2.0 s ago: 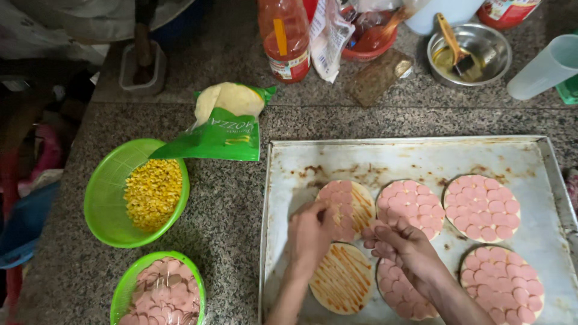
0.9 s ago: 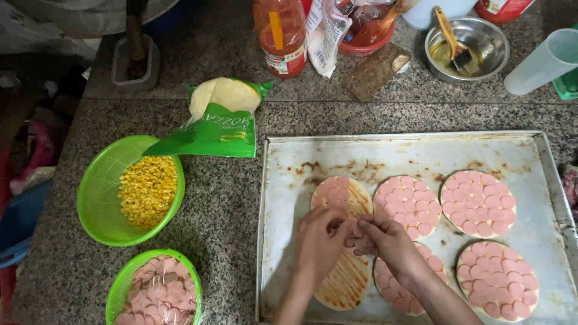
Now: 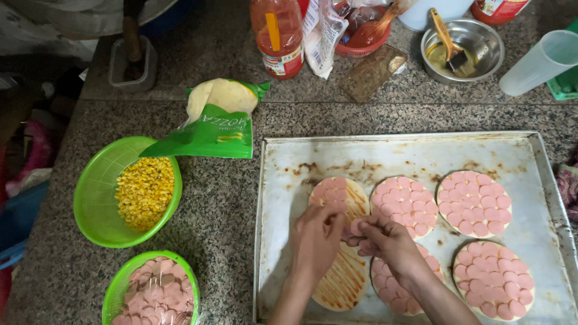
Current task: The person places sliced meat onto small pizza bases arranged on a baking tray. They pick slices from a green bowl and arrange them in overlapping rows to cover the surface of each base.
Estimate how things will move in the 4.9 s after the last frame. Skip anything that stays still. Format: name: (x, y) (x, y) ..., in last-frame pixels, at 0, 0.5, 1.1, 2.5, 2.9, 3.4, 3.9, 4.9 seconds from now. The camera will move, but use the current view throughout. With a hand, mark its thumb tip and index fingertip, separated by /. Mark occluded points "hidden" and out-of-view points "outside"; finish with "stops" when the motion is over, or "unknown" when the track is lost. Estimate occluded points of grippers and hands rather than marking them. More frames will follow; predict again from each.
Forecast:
handful of pink meat slices: (359, 231) (361, 238) (369, 232) (360, 230) (361, 229) (374, 232) (387, 217) (386, 214)
left hand: (339, 215)/(345, 213) (345, 230)/(344, 230) (329, 200)/(328, 196) (320, 209)/(314, 214) (339, 219)/(343, 219) (367, 234)/(362, 232) (360, 191)/(358, 196) (349, 181)/(357, 186)
right hand: (361, 226)/(354, 226) (357, 227)/(348, 222) (366, 222)/(361, 217) (362, 241)/(352, 225) (368, 223)/(352, 218) (368, 240)/(356, 214) (394, 216)/(382, 216) (391, 216)/(382, 211)

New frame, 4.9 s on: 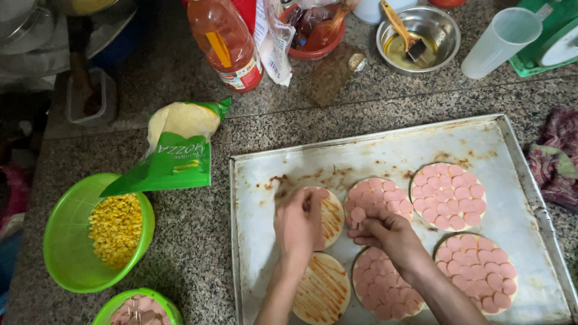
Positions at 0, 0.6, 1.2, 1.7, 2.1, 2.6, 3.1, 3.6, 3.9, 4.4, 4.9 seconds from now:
left hand: (314, 193)/(324, 196) (320, 198)/(326, 200) (329, 196)/(328, 201) (357, 226)/(364, 221) (324, 213)/(323, 221) (336, 209)/(333, 209) (331, 213)/(326, 223) outside outside outside outside
right hand: (365, 221)/(356, 216) (364, 226)/(354, 224) (366, 224)/(359, 220) (368, 226)/(354, 209) (372, 225)/(359, 214) (372, 227)/(358, 218) (375, 228)/(360, 223) (520, 259)/(499, 246) outside outside outside

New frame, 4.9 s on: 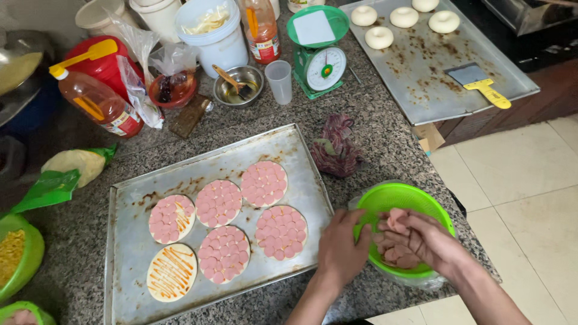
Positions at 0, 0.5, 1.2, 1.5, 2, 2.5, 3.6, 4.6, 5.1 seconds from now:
handful of pink meat slices: (396, 226) (282, 232) (205, 229) (205, 221) (203, 221) (195, 226) (202, 232) (194, 225) (193, 221)
green plastic colander with meat slices: (403, 227) (379, 231) hidden hidden hidden hidden hidden hidden hidden
left hand: (367, 226)/(364, 210) (267, 229)/(275, 216) (168, 225)/(174, 229) (167, 221)/(171, 227) (182, 217)/(180, 224) (177, 223)/(183, 219) (174, 228)/(171, 230) (174, 210)/(180, 207) (174, 205)/(170, 202)
right hand: (399, 221)/(386, 215) (287, 227)/(277, 224) (210, 222)/(209, 227) (211, 218)/(210, 220) (207, 223)/(208, 223) (201, 227)/(199, 235) (207, 230)/(205, 232) (202, 223)/(200, 224) (198, 221)/(198, 223)

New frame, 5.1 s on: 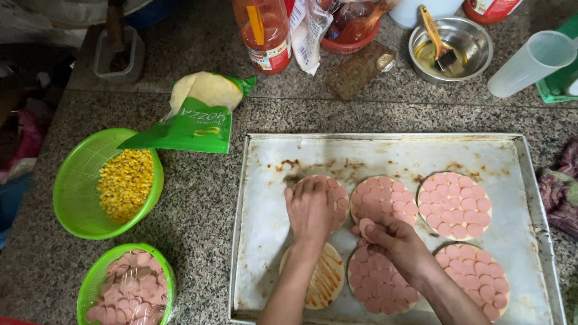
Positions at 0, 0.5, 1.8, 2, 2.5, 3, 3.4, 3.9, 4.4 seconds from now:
handful of pink meat slices: (368, 230) (367, 232) (369, 225) (367, 226) (361, 231) (361, 233) (361, 233) (359, 269) (372, 303)
left hand: (328, 189)/(324, 183) (355, 222)/(361, 217) (331, 204)/(333, 198) (327, 200)/(324, 195) (355, 218)/(349, 221) (339, 213)/(332, 214) (320, 207)/(320, 215) (350, 271)/(353, 266) (365, 323)/(362, 314)
right hand: (365, 226)/(356, 224) (365, 224)/(354, 224) (369, 222)/(363, 217) (367, 222)/(361, 220) (360, 226)/(356, 227) (360, 229)/(355, 222) (361, 231)/(356, 226) (355, 263)/(351, 263) (371, 297)/(358, 291)

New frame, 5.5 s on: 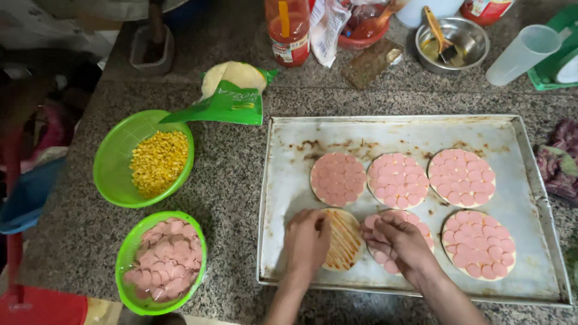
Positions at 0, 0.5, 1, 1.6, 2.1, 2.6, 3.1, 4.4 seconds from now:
handful of pink meat slices: (376, 231) (372, 231) (364, 229) (356, 243) (370, 230) (368, 230) (361, 240) (367, 236)
round pink meat slice: (321, 223) hidden hidden (334, 214) stops
round pink meat slice: hidden (367, 224) (359, 223) (345, 226) (332, 229) (336, 225) hidden (335, 224)
round pink meat slice: hidden hidden hidden hidden (365, 223) (363, 224) (353, 236) (335, 234)
left hand: (327, 220)/(327, 215) (335, 211)/(328, 217) (330, 207)/(328, 215) (341, 235)/(341, 237) (340, 225)/(340, 230) (332, 221)/(328, 230) (348, 233)/(345, 238) (331, 234)/(329, 245)
right hand: (376, 223)/(373, 224) (371, 226)/(366, 227) (365, 223)/(358, 223) (353, 236)/(347, 238) (366, 224)/(366, 229) (366, 229)/(359, 227) (358, 227)/(356, 237) (365, 230)/(359, 232)

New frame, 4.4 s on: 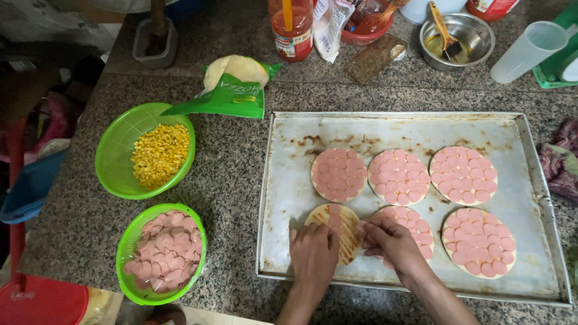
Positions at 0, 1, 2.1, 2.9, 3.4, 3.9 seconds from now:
handful of pink meat slices: (367, 232) (366, 238) (363, 244) (364, 244) (368, 238) (361, 241)
left hand: (331, 229)/(329, 241) (340, 244)/(340, 241) (355, 244)/(353, 241) (359, 250)/(354, 245) (338, 262)/(332, 270) (334, 255)/(330, 261)
right hand: (365, 227)/(359, 228) (369, 240)/(364, 231) (372, 227)/(352, 238) (357, 239)/(353, 236) (368, 238)/(369, 228) (363, 242)/(357, 239)

